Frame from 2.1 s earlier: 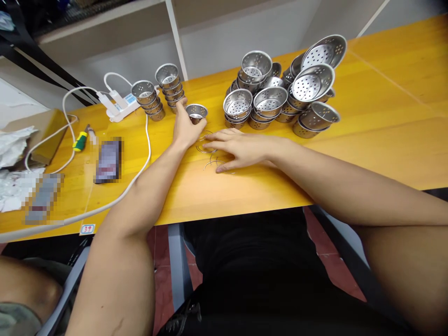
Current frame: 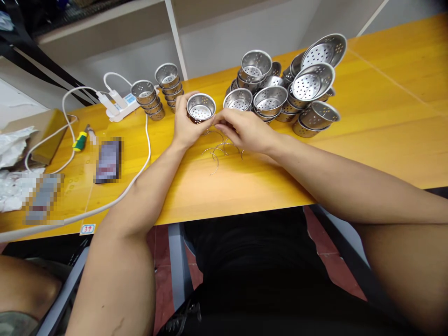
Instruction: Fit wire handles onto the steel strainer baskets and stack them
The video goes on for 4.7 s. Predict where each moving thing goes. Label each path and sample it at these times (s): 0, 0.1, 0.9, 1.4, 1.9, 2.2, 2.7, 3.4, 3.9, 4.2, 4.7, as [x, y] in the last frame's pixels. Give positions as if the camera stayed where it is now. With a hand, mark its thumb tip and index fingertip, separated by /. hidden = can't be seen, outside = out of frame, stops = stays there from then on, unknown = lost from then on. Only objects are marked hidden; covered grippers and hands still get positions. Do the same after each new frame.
perforated steel strainer basket: [201, 107] [200, 109] [206, 111] [216, 117] [218, 118] [215, 119] [216, 119] [216, 118] [215, 117] [211, 114] [210, 113]
curved wire handle: [214, 125] [215, 122] [226, 103] [227, 105] [227, 107] [220, 113] stops
left hand: [214, 121]/[197, 95] [215, 122]/[197, 97] [219, 123]/[203, 98] [230, 136]/[214, 102] [233, 140]/[219, 104] [227, 136]/[219, 108] [228, 136]/[220, 104] [230, 135]/[220, 103] [226, 134]/[218, 101] [223, 130]/[212, 97] [223, 128]/[211, 94]
right hand: [216, 129]/[213, 129] [216, 127]/[213, 125] [223, 106]/[226, 105] [219, 108]/[226, 110] [219, 108]/[223, 108] [222, 115]/[220, 115] [215, 124]/[225, 114] [212, 126]/[224, 117] [218, 119]/[222, 109] [218, 121]/[220, 115] [218, 130]/[215, 116]

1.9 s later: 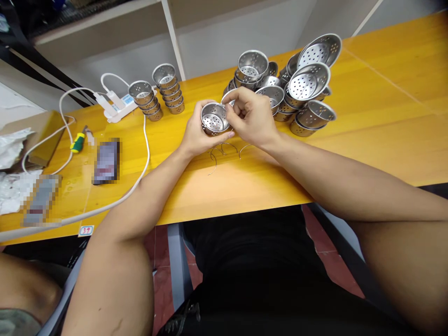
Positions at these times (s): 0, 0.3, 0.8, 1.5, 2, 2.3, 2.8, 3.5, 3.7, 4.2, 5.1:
perforated steel strainer basket: [215, 119] [212, 119] [213, 119] [212, 118] [211, 117] [208, 114] [207, 113] [210, 111] [212, 103] [259, 51] [264, 69]
curved wire handle: [223, 107] [216, 114] [218, 112] [219, 113] [219, 110] [218, 112] [218, 112] [214, 113] [208, 95] hidden hidden
tall stack of steel strainer baskets: [248, 75] [248, 75] [248, 75] [248, 75] [248, 75] [248, 75] [248, 75] [248, 75] [248, 75] [248, 75] [238, 84]
left hand: [230, 140]/[215, 105] [224, 136]/[216, 108] [225, 136]/[217, 105] [226, 135]/[217, 104] [223, 134]/[214, 101] [220, 131]/[208, 98] [220, 129]/[207, 95] [223, 130]/[207, 91] [222, 124]/[203, 86] [216, 123]/[205, 96] [218, 127]/[212, 105]
right hand: [215, 109]/[220, 109] [217, 115]/[217, 115] [211, 125]/[221, 115] [208, 126]/[220, 117] [214, 120]/[218, 110] [214, 122]/[217, 115] [214, 130]/[212, 116] [212, 133]/[211, 120] [216, 117]/[218, 114] [258, 71]/[256, 65] [254, 80]/[259, 77]

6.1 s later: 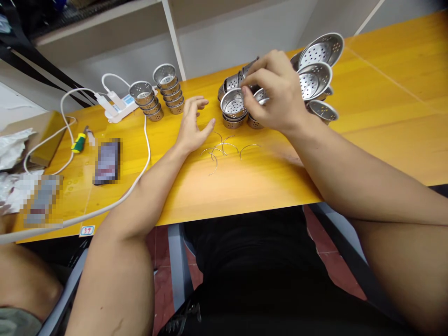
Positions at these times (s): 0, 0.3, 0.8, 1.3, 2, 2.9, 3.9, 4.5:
perforated steel strainer basket: hidden hidden hidden hidden hidden [177, 96] [168, 94] [204, 120]
perforated steel strainer basket: [165, 76] [165, 76] [165, 76] [169, 82] [173, 81] [174, 87] [165, 84] [206, 108]
short stack of steel strainer baskets: [173, 99] [173, 99] [173, 99] [185, 99] [184, 106] [185, 112] [167, 101] [167, 101]
left hand: [214, 123]/[207, 104] [209, 112]/[196, 96] [191, 105]/[174, 81] [183, 91]/[169, 96] [186, 93]/[171, 96] [183, 96]/[174, 108] [188, 88]/[171, 88] [219, 130]/[207, 99]
right hand: [240, 90]/[234, 92] [221, 129]/[217, 128] [217, 136]/[222, 138] [216, 137]/[222, 140] [217, 137]/[222, 141] [216, 138]/[222, 142] [214, 140]/[222, 144] [217, 129]/[207, 99]

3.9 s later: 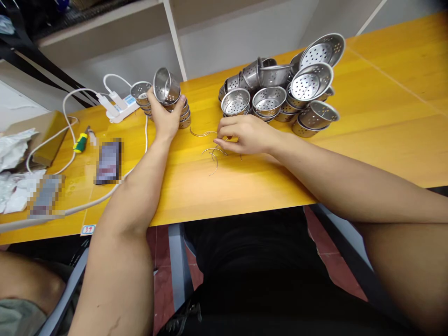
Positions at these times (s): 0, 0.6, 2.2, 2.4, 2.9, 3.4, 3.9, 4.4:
perforated steel strainer basket: [169, 95] [204, 121] hidden [199, 115] [197, 115] [195, 112] [199, 112] [201, 114]
perforated steel strainer basket: [165, 86] [206, 110] [192, 168] stops
curved wire handle: hidden hidden hidden hidden [211, 152] [210, 146] [210, 143] [215, 126]
left hand: [188, 90]/[171, 89] [219, 131]/[207, 100] unknown
right hand: [215, 141]/[222, 145] [217, 130]/[207, 101] [234, 163]/[219, 136] [231, 155]/[221, 144] [215, 158]/[203, 144] [214, 148]/[211, 147] [214, 140]/[213, 143] [216, 134]/[216, 131]

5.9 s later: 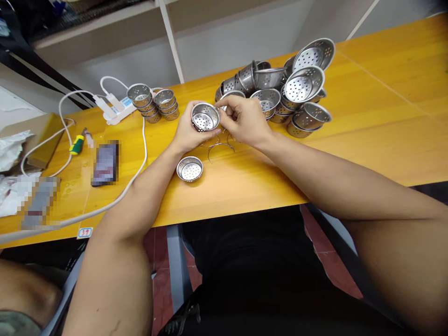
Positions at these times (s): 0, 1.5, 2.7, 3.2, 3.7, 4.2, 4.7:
perforated steel strainer basket: [205, 118] [205, 118] [202, 115] [207, 116] [231, 84] [228, 99] [228, 99]
curved wire handle: [218, 108] [211, 115] [211, 114] [209, 114] hidden hidden hidden
left hand: [219, 136]/[207, 106] [218, 136]/[210, 111] [215, 128]/[206, 105] [215, 135]/[210, 102] [206, 121]/[199, 101] [209, 126]/[205, 105] [206, 133]/[208, 123]
right hand: [209, 114]/[212, 112] [203, 125]/[217, 118] [212, 125]/[204, 119] [212, 132]/[200, 122] [225, 101]/[224, 100] [223, 121]/[220, 110] [223, 130]/[224, 132]

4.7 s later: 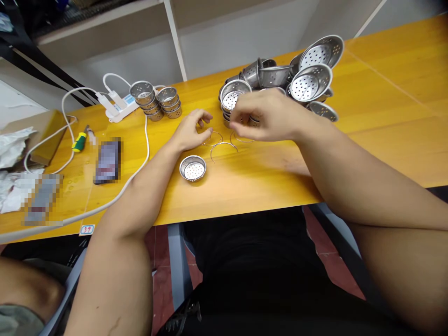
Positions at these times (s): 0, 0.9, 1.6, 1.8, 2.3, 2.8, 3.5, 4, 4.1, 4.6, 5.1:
perforated steel strainer basket: [274, 77] [274, 77] [274, 77] [274, 77] [274, 77] [274, 77] [274, 77] [271, 72] [264, 72] hidden hidden
perforated steel strainer basket: [235, 95] [235, 95] [235, 95] [235, 95] [235, 95] [235, 95] [235, 95] [245, 86] [245, 86] [249, 82] [256, 75]
perforated steel strainer basket: [193, 169] [193, 169] [193, 169] [193, 169] [193, 169] [190, 170] [200, 130] [200, 126] [201, 123] [197, 120] [200, 113]
curved wire handle: hidden [214, 139] [221, 118] [216, 125] [223, 96] [219, 95] [217, 127] [222, 126] [222, 126] [224, 127] [237, 119]
tall stack of steel strainer baskets: [247, 75] [247, 75] [247, 75] [247, 75] [247, 75] [247, 75] [247, 75] [226, 85] stops
short stack of steel strainer baskets: [227, 118] [227, 118] [227, 118] [227, 118] [227, 118] [227, 118] [227, 118] [243, 102] [244, 101] [245, 98] [250, 90]
stack of wide steel strainer baskets: [271, 101] [271, 101] [271, 101] [271, 101] [271, 101] [271, 101] [271, 101] [271, 101] [271, 102] [273, 98] [279, 92]
left hand: [210, 131]/[212, 121] [215, 120]/[208, 125] [221, 122]/[216, 124] [224, 134]/[214, 133] [211, 155]/[204, 140] [196, 172]/[203, 163] [197, 124]/[189, 121] [199, 118]/[186, 117] [199, 115]/[186, 117] [200, 103]/[187, 111] [208, 129]/[201, 107]
right hand: [229, 127]/[229, 130] [221, 138]/[220, 140] [218, 123]/[224, 119] [216, 128]/[215, 127] [228, 106]/[218, 102] [228, 101]/[224, 98] [219, 137]/[222, 133] [218, 126]/[227, 124] [219, 126]/[227, 123] [220, 121]/[227, 119] [227, 113]/[235, 113]

